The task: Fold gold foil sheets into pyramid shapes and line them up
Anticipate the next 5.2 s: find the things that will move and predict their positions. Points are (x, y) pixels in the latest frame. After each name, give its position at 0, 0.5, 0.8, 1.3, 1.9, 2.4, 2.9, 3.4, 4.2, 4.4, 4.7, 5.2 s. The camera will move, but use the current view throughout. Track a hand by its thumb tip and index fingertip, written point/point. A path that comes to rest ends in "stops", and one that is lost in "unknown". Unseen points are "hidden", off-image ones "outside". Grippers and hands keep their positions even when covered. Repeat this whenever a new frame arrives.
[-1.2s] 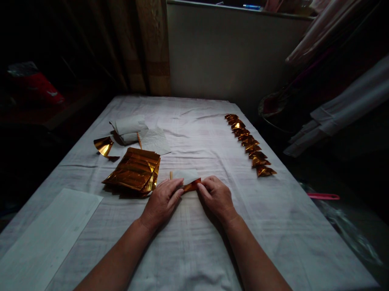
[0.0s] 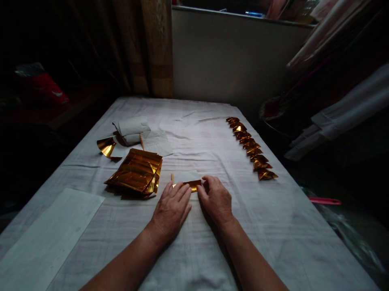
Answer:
gold foil sheet with white backing: (188, 184) (188, 183) (188, 184) (185, 183) (185, 181) (186, 181) (185, 181) (187, 179) (189, 175) stops
left hand: (189, 204)/(194, 191) (190, 207)/(195, 192) (189, 206)/(193, 193) (178, 201)/(181, 195) (180, 199)/(185, 191) (180, 194)/(182, 188) (180, 203)/(184, 189) (179, 190)/(182, 187) (182, 185)/(183, 183) (180, 182)/(180, 183) (181, 181)/(179, 183) (183, 179)/(179, 182)
right hand: (201, 186)/(202, 180) (197, 187)/(196, 184) (200, 186)/(197, 183) (206, 185)/(199, 183) (186, 204)/(187, 183) (190, 203)/(194, 182) (191, 203)/(193, 182) (192, 191)/(195, 174) (187, 183)/(185, 183) (189, 181)/(186, 182) stops

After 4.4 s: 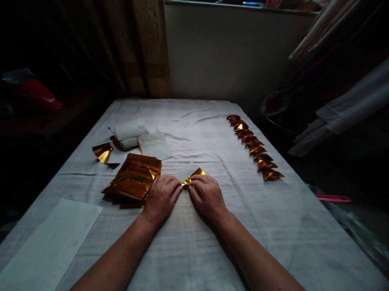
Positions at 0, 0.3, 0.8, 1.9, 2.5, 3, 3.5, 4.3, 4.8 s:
left hand: (181, 187)/(181, 188) (182, 185)/(180, 188) (184, 183)/(180, 187) (186, 186)/(187, 184) (191, 190)/(183, 186) (183, 188)/(186, 185) (186, 197)/(191, 188) (188, 198)/(192, 188) (189, 197)/(193, 190)
right hand: (191, 185)/(188, 186) (190, 182)/(190, 185) (191, 183)/(188, 184) (206, 181)/(200, 175) (206, 180)/(199, 175) (196, 185)/(193, 185) (199, 180)/(198, 180) (194, 181)/(198, 180) (201, 176)/(197, 176)

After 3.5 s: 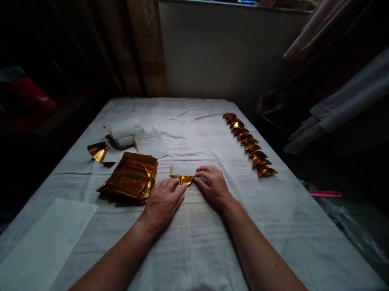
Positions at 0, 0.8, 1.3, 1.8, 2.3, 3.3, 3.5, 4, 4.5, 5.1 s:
left hand: (182, 194)/(186, 186) (184, 196)/(188, 186) (185, 194)/(189, 187) (182, 192)/(184, 182) (177, 188)/(179, 177) (183, 187)/(181, 185) (183, 188)/(181, 187) (178, 184)/(178, 182) (177, 183)/(177, 178) (177, 184)/(177, 177)
right hand: (195, 178)/(193, 178) (190, 178)/(193, 177) (196, 173)/(192, 174) (198, 180)/(193, 177) (197, 180)/(196, 175) (189, 187)/(188, 181) (189, 185)/(188, 182) (194, 180)/(193, 181) stops

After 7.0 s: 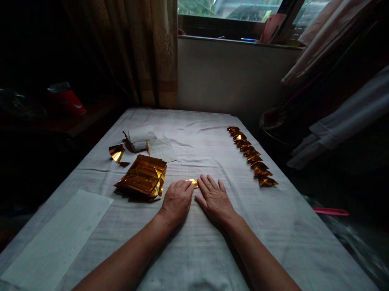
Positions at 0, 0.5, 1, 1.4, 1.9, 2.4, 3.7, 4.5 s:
left hand: (190, 194)/(195, 187) (186, 193)/(189, 190) (186, 188)/(185, 190) (192, 186)/(189, 182) (193, 188)/(189, 181) (189, 186)/(188, 185) (189, 196)/(186, 191) (185, 195)/(186, 195)
right hand: (196, 195)/(196, 180) (199, 194)/(200, 179) (202, 193)/(198, 185) (198, 197)/(192, 193) (197, 200)/(191, 196) (197, 200)/(189, 194) (198, 200)/(192, 187) (194, 187)/(194, 187)

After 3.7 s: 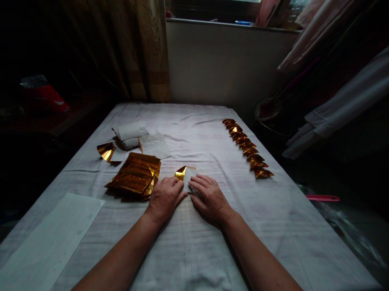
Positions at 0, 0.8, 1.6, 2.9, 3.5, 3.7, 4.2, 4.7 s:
left hand: (185, 192)/(181, 188) (180, 192)/(181, 192) (183, 194)/(184, 194) (185, 196)/(186, 189) (191, 200)/(189, 187) (185, 196)/(186, 187) (187, 196)/(187, 185) (186, 203)/(194, 189)
right hand: (194, 196)/(187, 184) (189, 183)/(190, 183) (193, 180)/(190, 179) (200, 177)/(197, 171) (205, 178)/(199, 171) (199, 183)/(196, 183) (196, 187)/(194, 188) (195, 187)/(196, 187)

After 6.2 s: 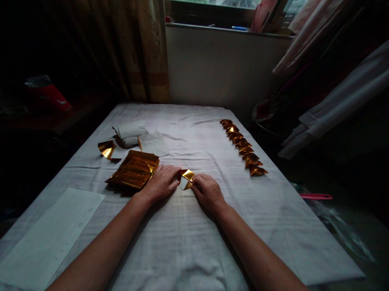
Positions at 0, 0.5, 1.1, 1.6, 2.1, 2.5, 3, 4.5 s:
gold foil sheet with white backing: (186, 179) (186, 183) (186, 184) (184, 184) (184, 187) (184, 187) (184, 186) (183, 182)
left hand: (177, 180)/(183, 171) (180, 186)/(182, 182) (183, 181)/(184, 178) (184, 180)/(183, 176) (178, 193)/(184, 189) (176, 192)/(179, 185) (177, 192)/(178, 190) (177, 183)/(175, 185)
right hand: (192, 184)/(192, 186) (192, 193)/(187, 187) (191, 197)/(187, 187) (189, 195)/(186, 188) (190, 191)/(186, 191) (192, 192)/(186, 190) (192, 192)/(187, 190) (189, 185)/(186, 178)

